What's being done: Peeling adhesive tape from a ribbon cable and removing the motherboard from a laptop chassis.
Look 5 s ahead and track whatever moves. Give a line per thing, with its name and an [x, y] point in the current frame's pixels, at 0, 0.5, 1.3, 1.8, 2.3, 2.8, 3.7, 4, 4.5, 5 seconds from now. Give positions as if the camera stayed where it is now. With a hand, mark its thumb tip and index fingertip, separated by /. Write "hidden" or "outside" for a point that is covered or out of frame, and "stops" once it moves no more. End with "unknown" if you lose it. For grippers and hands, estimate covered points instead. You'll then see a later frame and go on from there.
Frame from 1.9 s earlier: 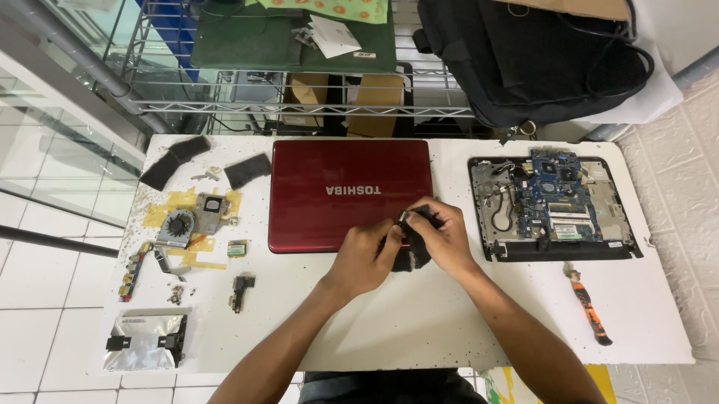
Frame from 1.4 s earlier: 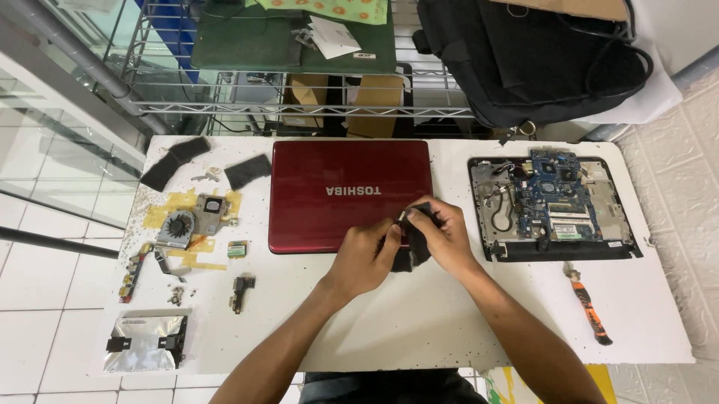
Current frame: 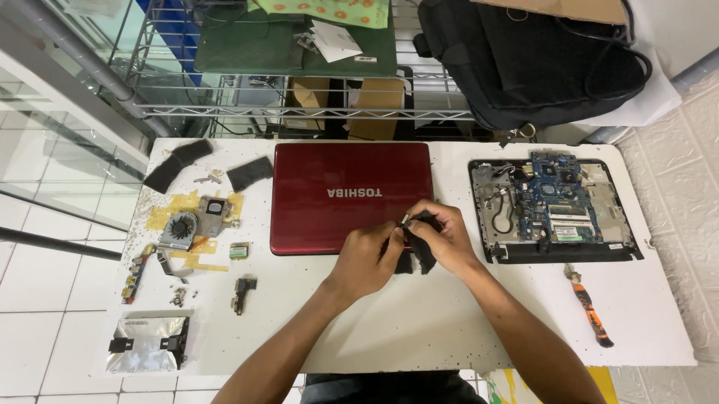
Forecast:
black fabric tape piece: [420, 239] [420, 240] [419, 239] [422, 236] [425, 233] [422, 232] [421, 237] [422, 236] [432, 225] [429, 231]
right hand: [408, 221]/[404, 225] [409, 224]/[404, 231] [409, 226]/[402, 229] [413, 219]/[406, 223] [416, 212]/[411, 221] [414, 210]/[414, 213] [405, 216]/[403, 211] [406, 216]/[406, 211] [421, 201]/[419, 200] [412, 209]/[409, 209]

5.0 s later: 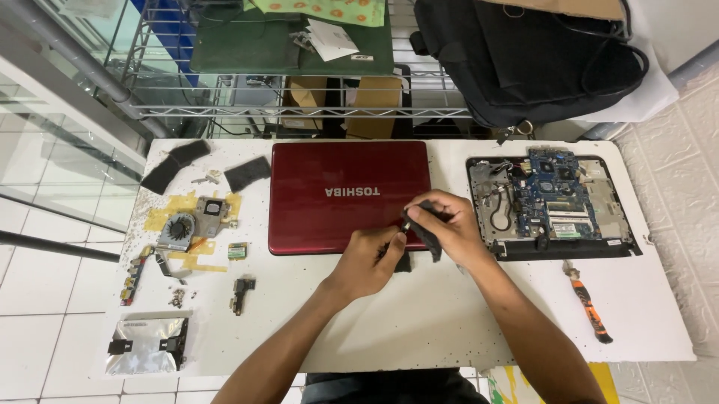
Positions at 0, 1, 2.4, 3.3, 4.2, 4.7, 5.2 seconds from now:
left hand: [402, 231]/[388, 264] [400, 228]/[388, 260] [401, 229]/[404, 264] [402, 229]/[395, 258] [397, 226]/[388, 259] stops
right hand: [409, 207]/[407, 207] [409, 211]/[408, 203] [408, 212]/[409, 213] [402, 213]/[404, 213] [411, 202]/[412, 202] [405, 210]/[406, 208] [422, 198]/[422, 195]

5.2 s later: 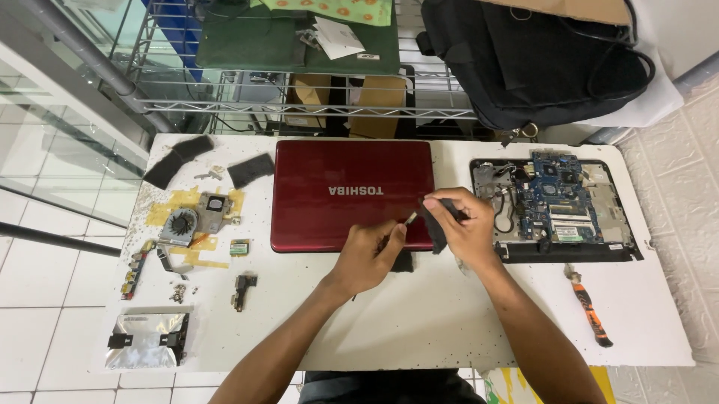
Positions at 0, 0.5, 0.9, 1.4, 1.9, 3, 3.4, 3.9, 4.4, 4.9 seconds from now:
black fabric tape piece: [437, 223] [435, 226] [437, 229] [431, 232] [432, 235] [431, 221] [434, 226] [428, 231] [439, 214] [450, 212]
left hand: [403, 226]/[389, 260] [401, 225]/[390, 258] [401, 225]/[390, 258] [402, 225]/[390, 258] [401, 226]/[389, 259] [400, 224]/[389, 257] [401, 225]/[389, 259] [401, 226]/[389, 258] [403, 227]/[391, 258] [410, 232]/[408, 229]
right hand: [427, 198]/[427, 196] [423, 201]/[424, 199] [430, 204]/[428, 201] [416, 210]/[414, 207] [416, 213]/[413, 206] [420, 199]/[418, 193] [422, 204]/[421, 197] [412, 208]/[410, 201] [440, 194]/[435, 192] [437, 193]/[438, 206]

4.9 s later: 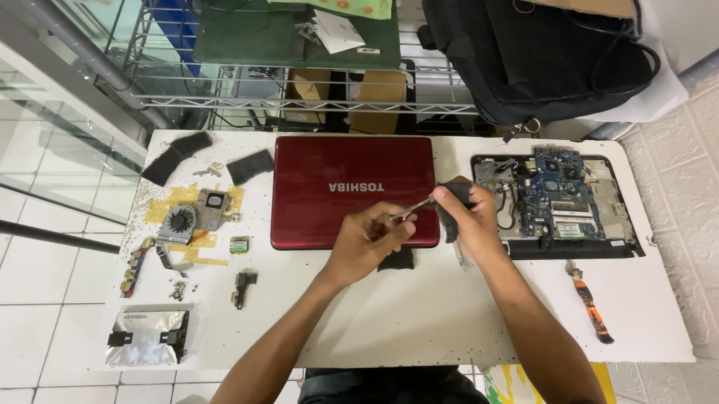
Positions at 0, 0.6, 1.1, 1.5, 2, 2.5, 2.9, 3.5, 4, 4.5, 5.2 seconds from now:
black fabric tape piece: [452, 208] [487, 194] [447, 216] [421, 233] [435, 230] [428, 234] [433, 225] [431, 229] [443, 222] [430, 231] [441, 218]
thin ribbon cable with connectors: [413, 208] [436, 192] [398, 200] [389, 195] [396, 189] [424, 204] [421, 208] [418, 212] stops
left hand: [412, 228]/[410, 225] [394, 221]/[393, 221] [413, 217]/[411, 201] [405, 215]/[412, 221] [395, 209]/[404, 216] [411, 225]/[411, 239] [413, 223]/[416, 234] [415, 226]/[413, 245] [416, 224]/[412, 249] stops
right hand: [439, 189]/[440, 202] [482, 166]/[483, 191] [442, 189]/[443, 212] [413, 213]/[413, 229] [424, 212]/[424, 212] [414, 215]/[408, 214] [424, 207]/[415, 202] [423, 216]/[414, 209] [435, 204]/[432, 196] [419, 215]/[415, 208] [431, 201]/[428, 198]

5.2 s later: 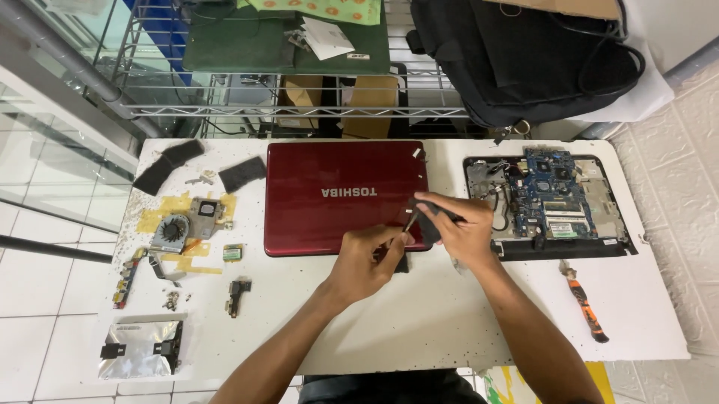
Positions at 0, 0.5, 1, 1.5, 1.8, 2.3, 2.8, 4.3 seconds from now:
black fabric tape piece: [431, 221] [418, 248] [438, 221] [439, 224] [435, 226] [434, 216] [432, 227] [417, 208]
left hand: [405, 232]/[404, 255] [399, 240]/[393, 263] [405, 238]/[410, 252] [402, 233]/[411, 240] [402, 234]/[412, 240] [401, 235]/[410, 240] [399, 226]/[402, 232] [395, 227]/[405, 251]
right hand: [421, 205]/[418, 202] [399, 234]/[393, 227] [431, 198]/[429, 189] [429, 198]/[427, 192] [424, 204]/[422, 193] [424, 201]/[426, 201] [425, 207]/[417, 201] [423, 205]/[401, 218]

